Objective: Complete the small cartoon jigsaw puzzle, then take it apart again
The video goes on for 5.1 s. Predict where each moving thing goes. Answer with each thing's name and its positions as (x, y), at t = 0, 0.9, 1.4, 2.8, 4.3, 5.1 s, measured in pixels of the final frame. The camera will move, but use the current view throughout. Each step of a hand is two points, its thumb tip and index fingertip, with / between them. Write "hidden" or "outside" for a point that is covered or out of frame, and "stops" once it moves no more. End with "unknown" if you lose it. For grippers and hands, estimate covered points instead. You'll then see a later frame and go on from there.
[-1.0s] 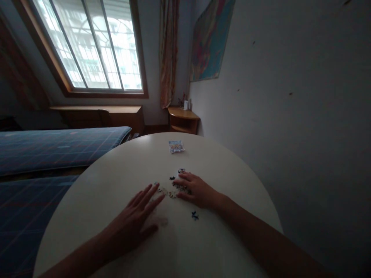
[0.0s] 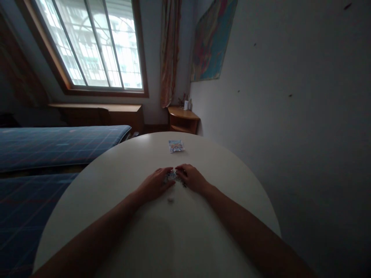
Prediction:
pile of small jigsaw puzzle pieces: (173, 177) (170, 179) (170, 183) (177, 184) (178, 184) (175, 185)
left hand: (173, 183)/(173, 170) (166, 172)/(165, 167) (165, 170)/(166, 168) (180, 184)/(179, 184) (170, 183)/(173, 175) (166, 178)/(170, 177)
right hand: (177, 172)/(175, 169) (175, 184)/(175, 174) (181, 186)/(181, 182) (179, 185)/(181, 178) (187, 195)/(184, 176) (182, 193)/(179, 181)

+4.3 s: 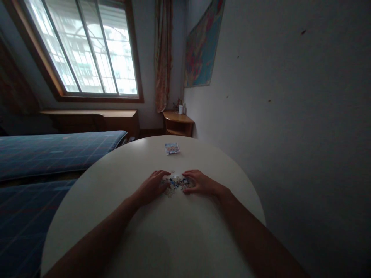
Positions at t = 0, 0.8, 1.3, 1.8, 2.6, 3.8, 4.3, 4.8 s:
pile of small jigsaw puzzle pieces: (175, 184) (172, 185) (175, 184) (164, 183) (178, 186) (156, 182) (154, 182) (160, 181)
left hand: (167, 183)/(170, 175) (164, 178)/(167, 177) (170, 190)/(174, 179) unknown
right hand: (184, 193)/(181, 175) (179, 191)/(176, 180) (178, 191)/(173, 181) (160, 193)/(163, 172) (182, 161)/(181, 163) (152, 197)/(153, 169) (149, 193)/(152, 172) (157, 195)/(159, 171)

